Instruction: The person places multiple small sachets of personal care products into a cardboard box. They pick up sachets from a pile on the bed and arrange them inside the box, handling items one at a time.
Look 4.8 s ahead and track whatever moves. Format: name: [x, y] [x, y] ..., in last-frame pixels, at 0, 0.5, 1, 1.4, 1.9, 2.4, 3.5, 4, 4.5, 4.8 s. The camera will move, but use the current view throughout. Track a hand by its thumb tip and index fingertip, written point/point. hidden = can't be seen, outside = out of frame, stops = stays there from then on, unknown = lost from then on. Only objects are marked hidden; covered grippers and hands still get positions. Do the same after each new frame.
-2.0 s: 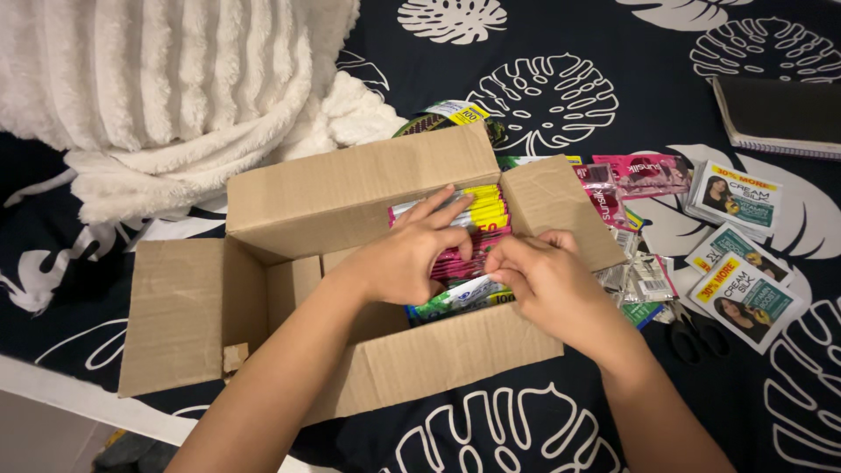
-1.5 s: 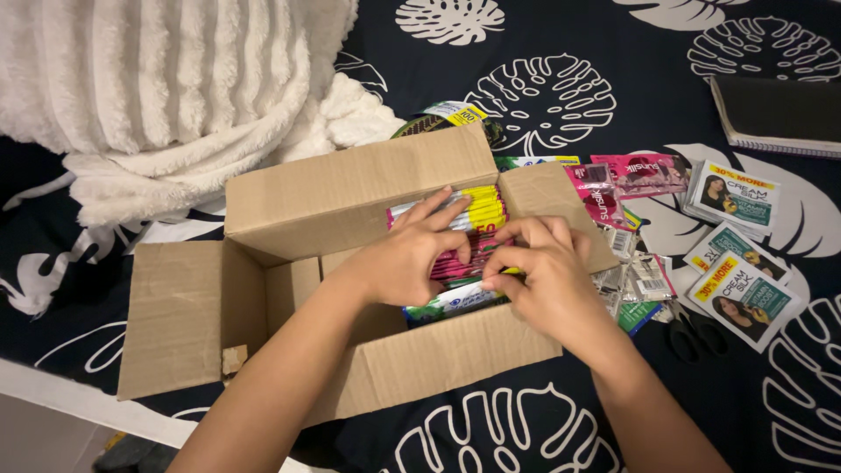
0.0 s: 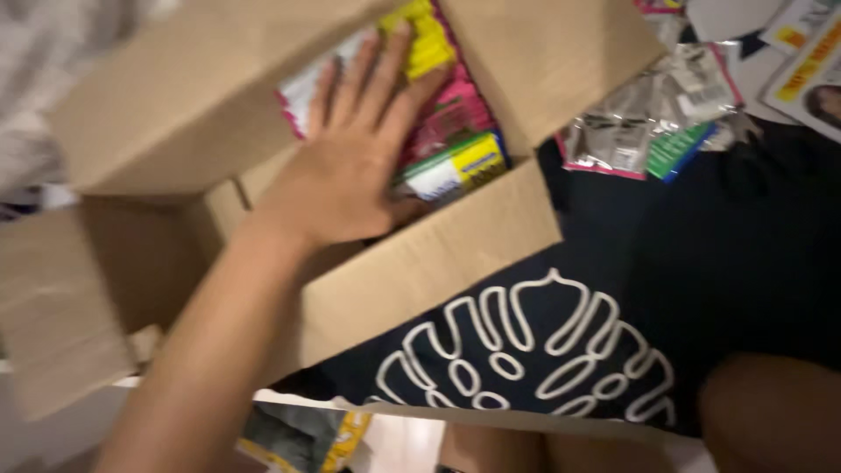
green Head & Shoulders sachet: hidden hidden hidden [591, 146] [524, 141] [419, 192] [415, 258] [428, 245] [423, 234] [438, 234]
left hand: [424, 213]/[437, 72] [424, 213]/[445, 85] [418, 292]/[444, 196] [422, 284]/[446, 186] [424, 272]/[443, 164] [401, 281]/[433, 171] [399, 255]/[438, 184] [407, 273]/[435, 170] [420, 262]/[436, 152] [425, 270]/[430, 160]
right hand: [723, 108]/[743, 83] [701, 122]/[712, 97] [597, 169]/[597, 146] [594, 157]/[609, 159] [591, 128]/[622, 124] [466, 175]/[452, 151] [456, 240]/[460, 232] [466, 244]/[464, 240] [444, 248]/[445, 230] [578, 99]/[587, 84]

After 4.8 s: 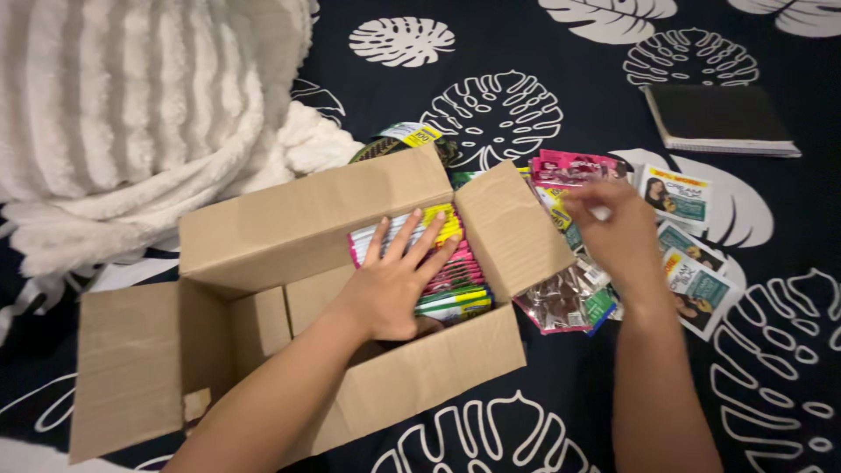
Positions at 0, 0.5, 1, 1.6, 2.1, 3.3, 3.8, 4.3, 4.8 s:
green Head & Shoulders sachet: [559, 213] [559, 213] [559, 213] [567, 214] [590, 178] [495, 270] [486, 277] [473, 285] [453, 315]
white and teal Cream Silk sachet: [577, 236] [579, 232] [626, 206] [636, 223] stops
left hand: [439, 330]/[452, 239] [443, 321]/[460, 236] [439, 318]/[456, 243] [445, 323]/[453, 245] [458, 290]/[453, 221] [405, 345]/[464, 307] [408, 337]/[466, 328] [426, 340]/[468, 295] [402, 325]/[453, 284]
right hand: [566, 204]/[572, 194] [575, 246]/[578, 252] [633, 193]/[679, 177] [567, 212]/[575, 217] [649, 175]/[641, 183] [544, 218]/[557, 209] [516, 228]/[528, 218] [509, 231]/[516, 221] [473, 262]/[472, 252]

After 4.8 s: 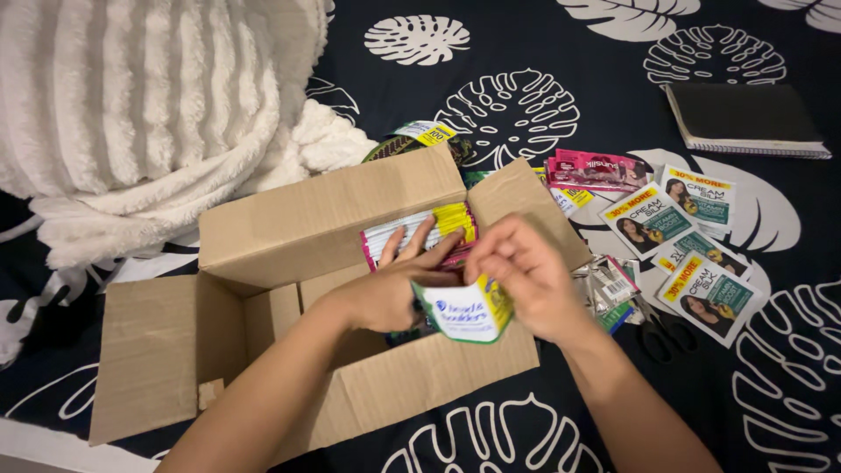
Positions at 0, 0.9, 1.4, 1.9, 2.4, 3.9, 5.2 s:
green Head & Shoulders sachet: [463, 310] [426, 326] [436, 318] [468, 304] [468, 304] hidden hidden
bunch of silver foil sachets: [605, 286] [605, 286] [605, 286] [605, 286] [578, 305] [586, 294] [605, 331]
left hand: [412, 321]/[463, 281] [423, 322]/[445, 307] [439, 333]/[443, 306] [435, 322]/[454, 287] [440, 321]/[459, 270] [478, 258]/[384, 212] [510, 212]/[488, 172]
right hand: [483, 258]/[482, 248] [464, 319]/[465, 317] [473, 311]/[466, 309] [605, 229]/[600, 220] [590, 272]/[597, 270] [600, 284]/[616, 256] [685, 233]/[666, 207]

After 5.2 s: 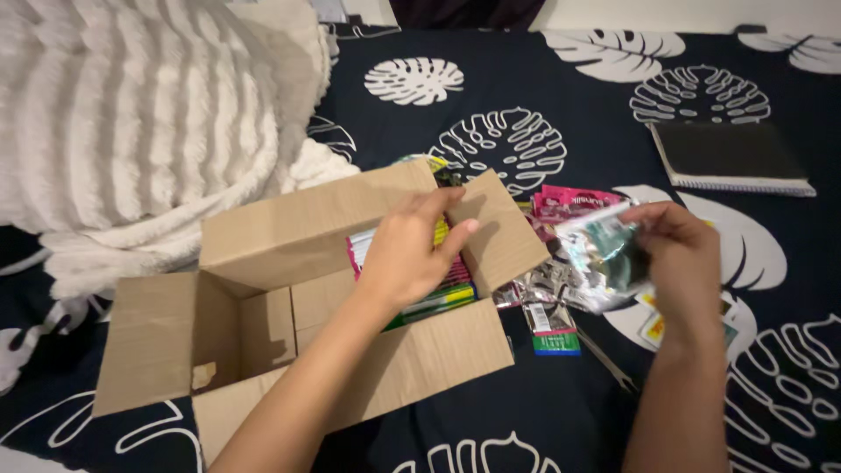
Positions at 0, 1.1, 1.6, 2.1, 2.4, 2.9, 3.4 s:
green Head & Shoulders sachet: hidden [550, 232] [562, 182] [425, 287] [418, 293] [415, 310] [415, 311]
silver and teal conditioner sachet: [603, 256] [617, 324] stops
left hand: [472, 224]/[456, 193] [414, 245]/[398, 221] [422, 242]/[407, 213] [397, 286]/[389, 277] [394, 295]/[386, 292] [389, 313]/[383, 305] [385, 328]/[387, 314]
right hand: [641, 244]/[622, 222] [540, 245]/[544, 218] [592, 188]/[589, 179] [467, 274]/[470, 263] [447, 294]/[447, 271] [446, 304]/[452, 293] [445, 306]/[448, 294]

